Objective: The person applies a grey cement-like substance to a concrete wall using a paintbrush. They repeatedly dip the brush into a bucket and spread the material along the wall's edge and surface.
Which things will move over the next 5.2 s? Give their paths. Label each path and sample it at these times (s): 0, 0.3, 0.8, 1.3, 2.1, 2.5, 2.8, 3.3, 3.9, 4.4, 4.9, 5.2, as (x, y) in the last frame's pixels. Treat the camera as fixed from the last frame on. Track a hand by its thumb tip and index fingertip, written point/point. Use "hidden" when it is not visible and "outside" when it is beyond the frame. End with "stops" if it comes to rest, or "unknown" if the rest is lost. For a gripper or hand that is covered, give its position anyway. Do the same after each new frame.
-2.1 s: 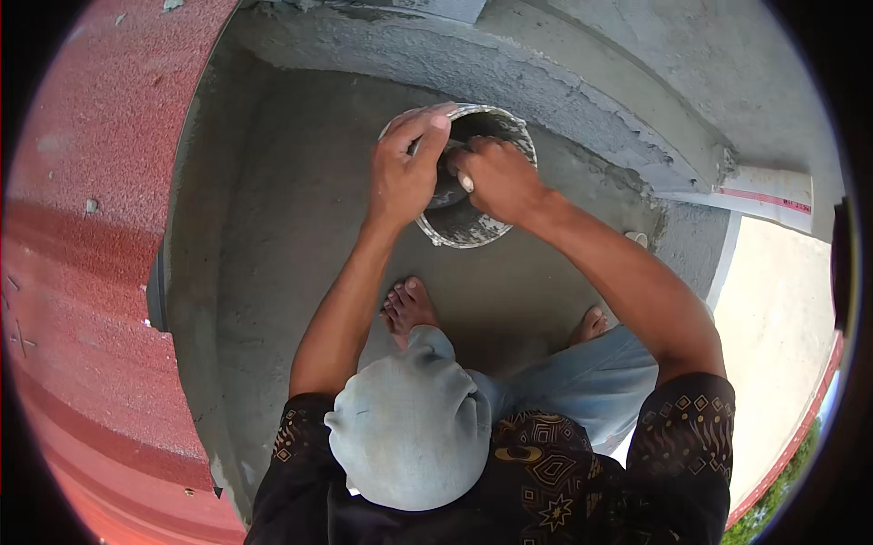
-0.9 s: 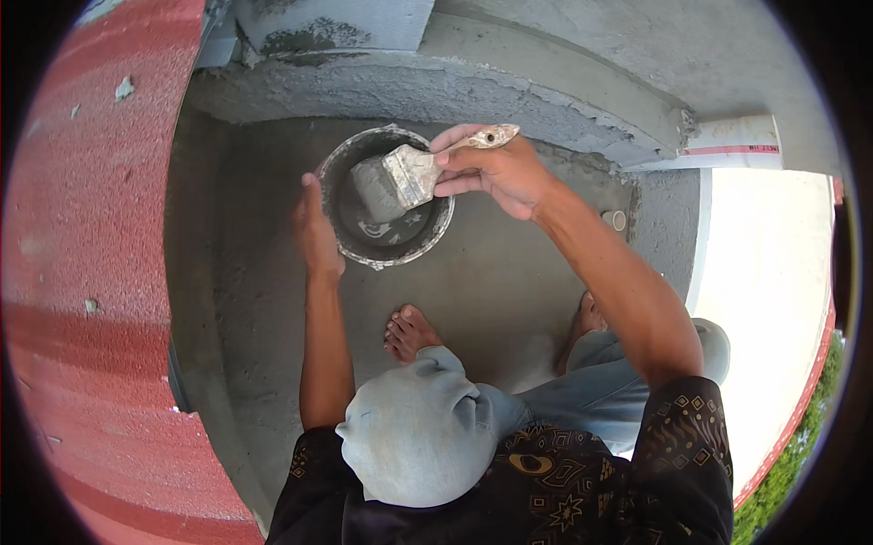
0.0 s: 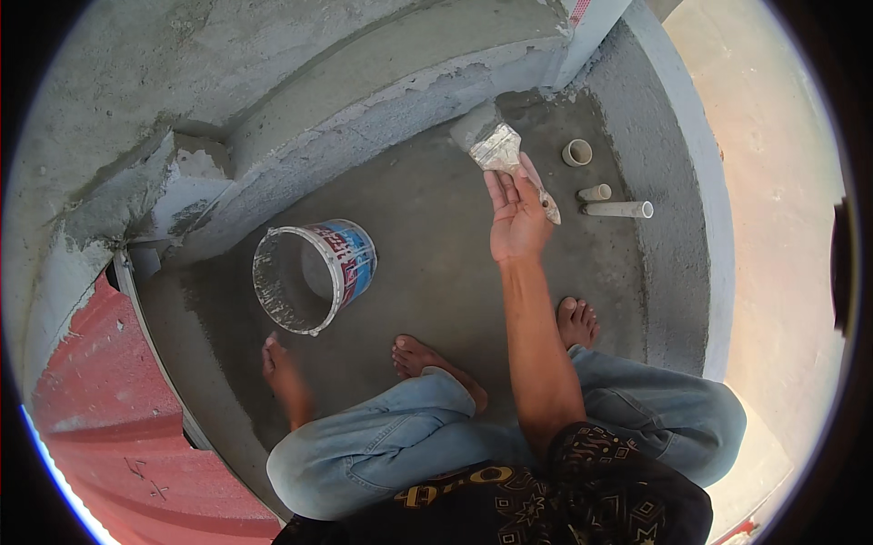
wide wooden-handled paintbrush: (502, 154) (424, 176) (453, 112) (429, 179) (496, 143) (379, 186) (519, 130) (404, 171) (402, 171) (332, 240) (356, 234) (425, 188)
plastic bucket with red and blue label: (314, 274) (314, 274) (314, 274) (314, 274) (314, 274) (314, 274) (314, 274) (314, 274) (313, 275) (325, 264) (338, 244) (310, 260)
left hand: (269, 341)/(278, 335) (362, 376)/(369, 374) (385, 369)/(389, 364) (391, 368)/(396, 364) (389, 354)/(396, 352) (381, 345)/(385, 339) (287, 345)/(299, 325) (268, 329)/(279, 311) (272, 294)/(278, 280) (272, 268)/(283, 238) (281, 240)/(294, 216) (245, 278)/(267, 262)
right hand: (522, 172)/(517, 155) (452, 185)/(442, 173) (502, 127)/(486, 121) (438, 201)/(441, 188) (505, 172)/(492, 161) (402, 207)/(385, 202) (538, 148)/(523, 136) (430, 191)/(416, 187) (412, 183)/(400, 170) (343, 244)/(335, 233) (356, 240)/(353, 233) (463, 192)/(448, 172)

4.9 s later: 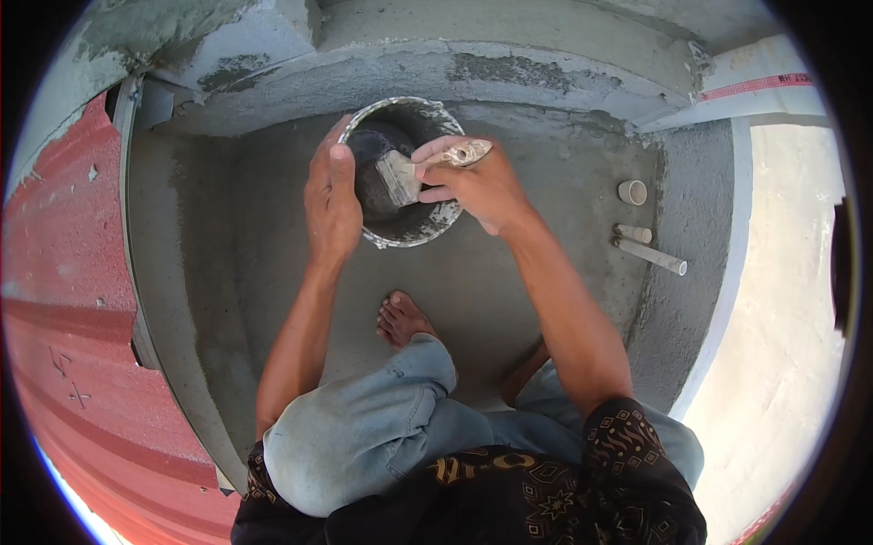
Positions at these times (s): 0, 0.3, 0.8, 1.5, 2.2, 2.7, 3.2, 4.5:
wide wooden-handled paintbrush: (416, 170) (522, 156) (549, 128) (566, 128) (609, 128) (596, 136) (646, 145) (611, 146)
plastic bucket with red and blue label: (400, 172) (342, 179) (335, 181) stops
left hand: (338, 142)/(349, 125) (258, 173)/(284, 165) (245, 180)/(266, 172) (246, 185)/(265, 176) stops
right hand: (416, 176)/(411, 167) (556, 177)/(543, 151) (552, 149)/(549, 132) (572, 162)/(565, 146) (619, 158)/(625, 157) (604, 162)/(608, 166) (634, 164)/(639, 165) (611, 163)/(614, 168)

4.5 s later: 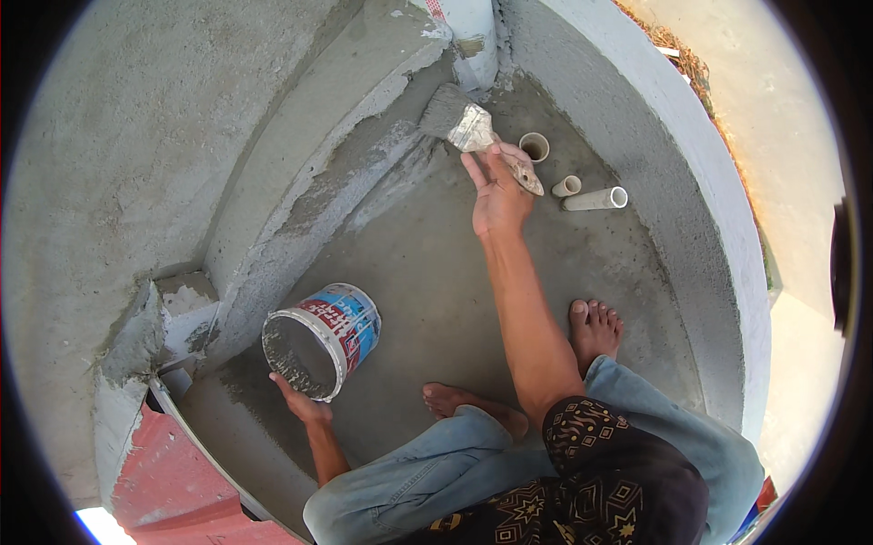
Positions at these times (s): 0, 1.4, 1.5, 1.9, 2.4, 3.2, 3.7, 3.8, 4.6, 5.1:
wide wooden-handled paintbrush: (476, 134) (486, 128) (479, 141) (478, 141) (494, 125) (319, 324) (332, 316) (332, 321) (288, 300) (291, 291)
plastic bucket with red and blue label: (321, 341) (321, 338) (319, 341) (318, 344) (321, 343) (308, 355) (308, 355) (307, 352) (320, 378) (320, 383)
left hand: (270, 376)/(284, 357) (269, 375)/(283, 358) (269, 374)/(284, 357) (269, 378)/(286, 361) (270, 378)/(286, 362) (281, 344)/(284, 323) (276, 340)/(281, 315) (275, 341)/(281, 317) (317, 395)/(314, 385) (325, 430)/(329, 411)
right hand: (491, 149)/(499, 149) (479, 150)/(483, 152) (485, 146)/(488, 147) (483, 144)/(491, 143) (491, 141)/(499, 143) (336, 324)/(324, 319) (336, 325)/(331, 321) (335, 324)/(329, 322) (318, 304)/(306, 310) (300, 313)/(299, 309)

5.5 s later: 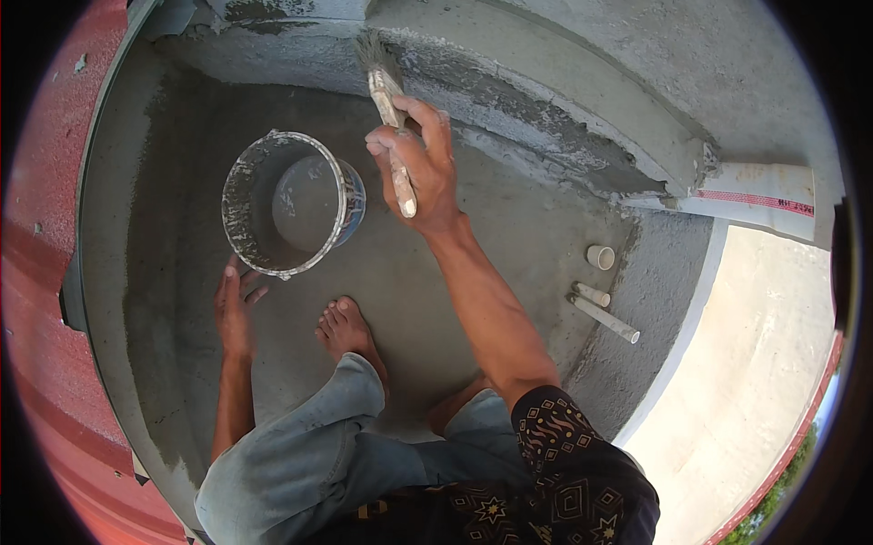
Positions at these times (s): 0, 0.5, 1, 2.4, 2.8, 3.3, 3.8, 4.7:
wide wooden-handled paintbrush: (389, 116) (545, 185) (362, 128) (381, 95) (508, 135) (483, 135) (592, 191) (427, 235)
plastic bucket with red and blue label: (292, 203) (293, 207) (294, 205) (288, 204) (292, 206) (293, 201) (293, 203) (314, 210)
left hand: (230, 267)/(242, 251) (236, 241)/(244, 227) (241, 237)/(243, 222) (243, 240)/(243, 220) (248, 244)/(244, 225) (245, 238)/(245, 220) (254, 242)/(249, 213) (258, 172)/(289, 143)
right hand: (385, 144)/(386, 138) (537, 203)/(536, 191) (392, 150)/(375, 139) (375, 143)/(377, 128) (499, 184)/(503, 165) (486, 169)/(486, 157) (581, 214)/(580, 202) (440, 256)/(456, 260)

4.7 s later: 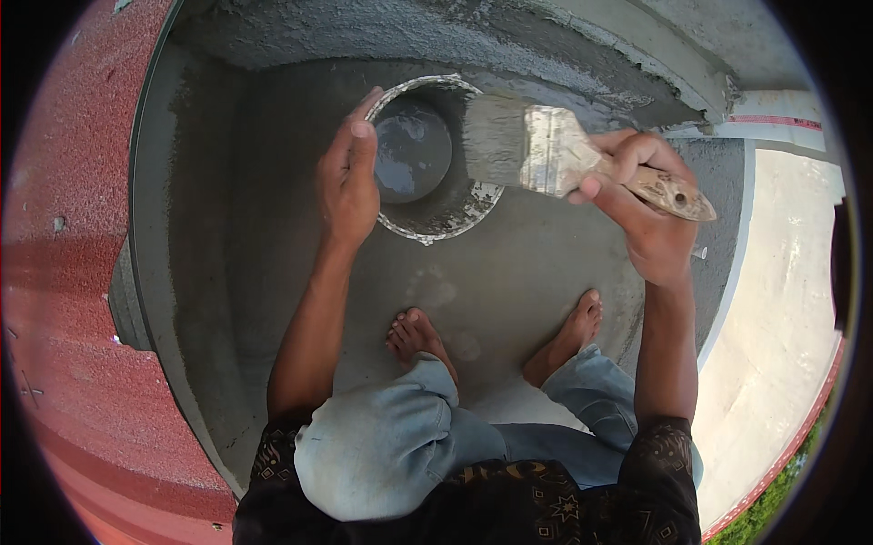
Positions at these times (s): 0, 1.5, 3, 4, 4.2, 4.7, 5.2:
wide wooden-handled paintbrush: (570, 157) (540, 81) (624, 105) (625, 117) (661, 142) (463, 72) (541, 83)
plastic bucket with red and blue label: (427, 157) (296, 215) (282, 213) (283, 213) (286, 213) (292, 213) (297, 219)
left hand: (361, 121)/(376, 96) (255, 252)/(236, 206) (244, 248)/(224, 213) (219, 224)/(233, 210) (222, 222)/(238, 206) (227, 219)/(241, 204) (221, 224)/(238, 210)
right hand: (586, 175)/(601, 175) (537, 96)/(542, 92) (614, 124)/(612, 129) (619, 130)/(623, 138) (647, 144)/(648, 154) (463, 94)/(470, 92) (526, 91)/(530, 93)

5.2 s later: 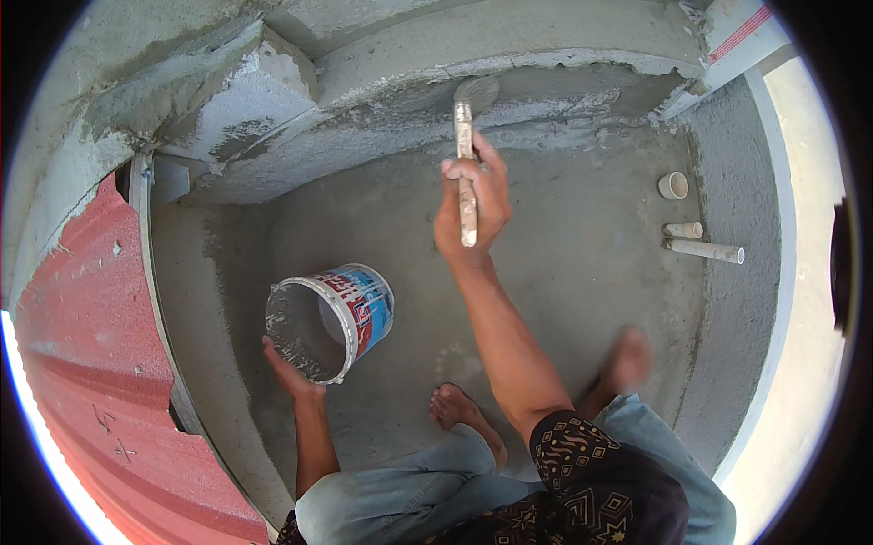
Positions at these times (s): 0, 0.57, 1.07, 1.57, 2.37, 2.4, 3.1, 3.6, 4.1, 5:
wide wooden-handled paintbrush: (467, 147) (662, 135) (392, 171) (607, 125) (624, 120) (611, 117) (633, 123) (504, 132) (536, 128) (596, 128)
right hand: (456, 163)/(457, 167) (646, 139)/(653, 142) (406, 197)/(406, 195) (608, 138)/(621, 147) (629, 138)/(639, 149) (633, 138)/(642, 150) (633, 141)/(635, 153) (516, 150)/(529, 155) (536, 148)/(549, 153) (587, 144)/(594, 146)

